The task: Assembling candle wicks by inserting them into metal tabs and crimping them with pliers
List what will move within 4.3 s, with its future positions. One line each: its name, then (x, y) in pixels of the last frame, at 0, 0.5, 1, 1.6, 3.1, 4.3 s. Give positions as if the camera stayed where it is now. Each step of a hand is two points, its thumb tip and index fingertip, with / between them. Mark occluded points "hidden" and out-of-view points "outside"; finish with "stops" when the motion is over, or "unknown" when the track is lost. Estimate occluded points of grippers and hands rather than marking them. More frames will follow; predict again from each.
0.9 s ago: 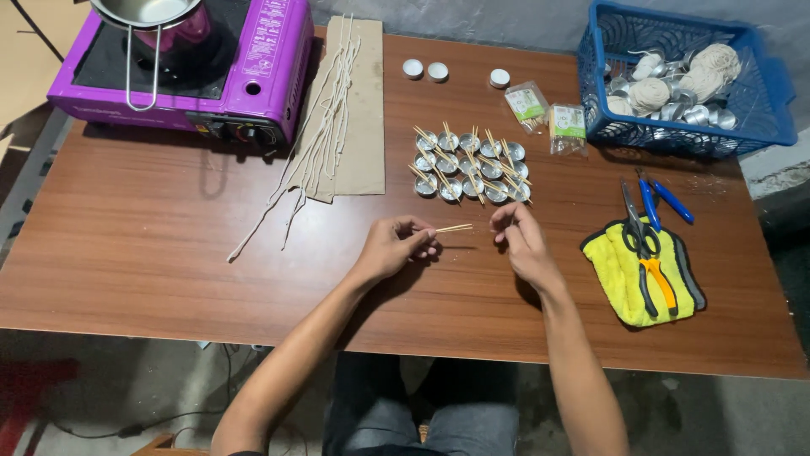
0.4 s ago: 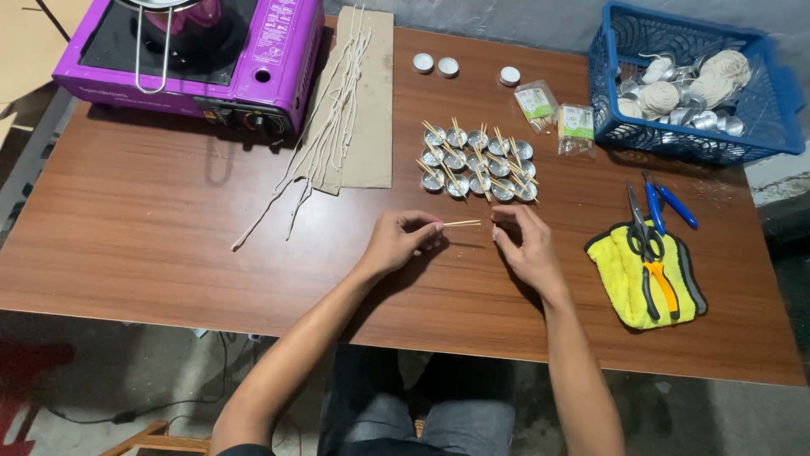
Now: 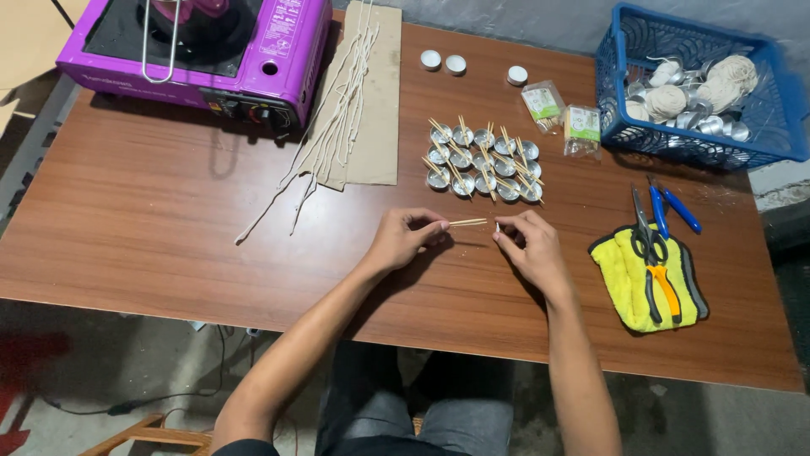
pair of wooden toothpicks: (466, 223) (468, 231) (467, 232) (464, 234) (469, 234) (468, 240)
short white wick piece: (497, 227) (490, 232) (485, 233) hidden (473, 235) (470, 241)
left hand: (446, 226)/(447, 221) (447, 234)/(451, 231) (447, 234)/(451, 234) (449, 234)/(451, 236) (456, 239)/(467, 227) (455, 245)/(455, 246)
right hand: (499, 235)/(496, 220) (490, 232)/(488, 220) (488, 235)/(486, 226) (466, 241)/(463, 235) (480, 239)/(475, 236) (481, 242)/(473, 238)

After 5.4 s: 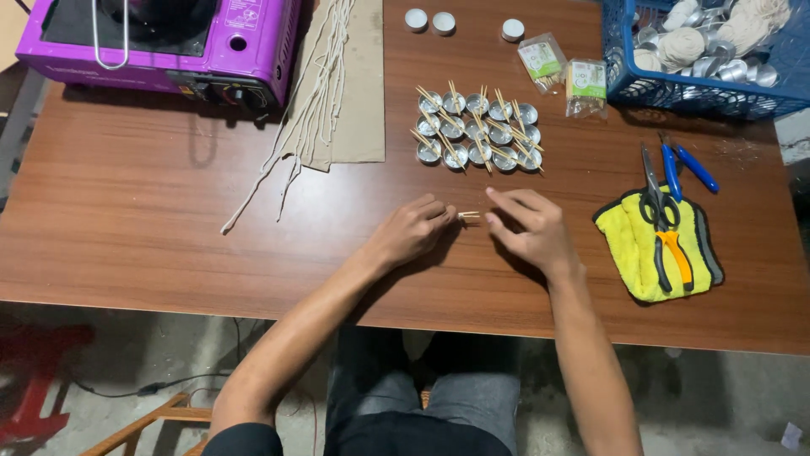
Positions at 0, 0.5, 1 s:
right hand: (485, 216)/(487, 193) (609, 166)/(607, 155) (727, 178)/(726, 173)

